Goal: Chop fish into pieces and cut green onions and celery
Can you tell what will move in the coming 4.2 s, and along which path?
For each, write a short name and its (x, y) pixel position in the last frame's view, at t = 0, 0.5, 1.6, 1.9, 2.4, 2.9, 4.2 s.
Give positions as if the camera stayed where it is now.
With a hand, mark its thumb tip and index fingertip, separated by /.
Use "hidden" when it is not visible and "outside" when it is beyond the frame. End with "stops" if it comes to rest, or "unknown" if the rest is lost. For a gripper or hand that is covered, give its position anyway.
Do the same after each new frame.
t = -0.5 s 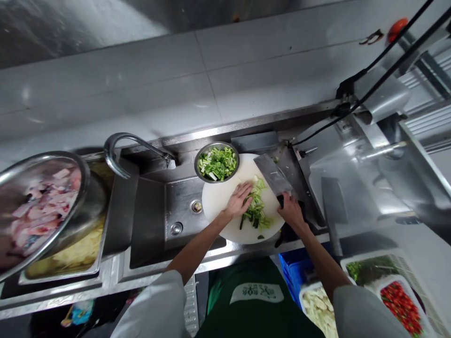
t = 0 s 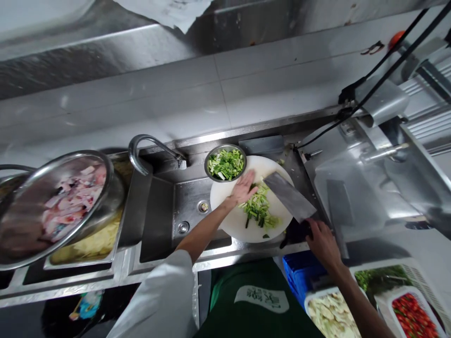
cleaver with black handle: (291, 198) (270, 199) (275, 206) (262, 192) (242, 183) (292, 207) (266, 202)
pile of chopped green onions and celery: (259, 207) (255, 207) (259, 197) (252, 186) (227, 156) (227, 163) hidden
small bunch of chopped greens: hidden hidden hidden hidden (253, 182) (249, 191) (264, 191)
left hand: (223, 185)/(222, 171) (210, 204)/(203, 189) (247, 212)/(244, 201) (233, 200)/(230, 189) (201, 158)/(196, 151) (202, 197)/(201, 186) (237, 195)/(235, 184)
right hand: (273, 229)/(267, 215) (250, 227)/(246, 215) (243, 237)/(243, 241) (230, 226)/(229, 228) (217, 209)/(220, 214) (265, 232)/(266, 240) (229, 226)/(235, 235)

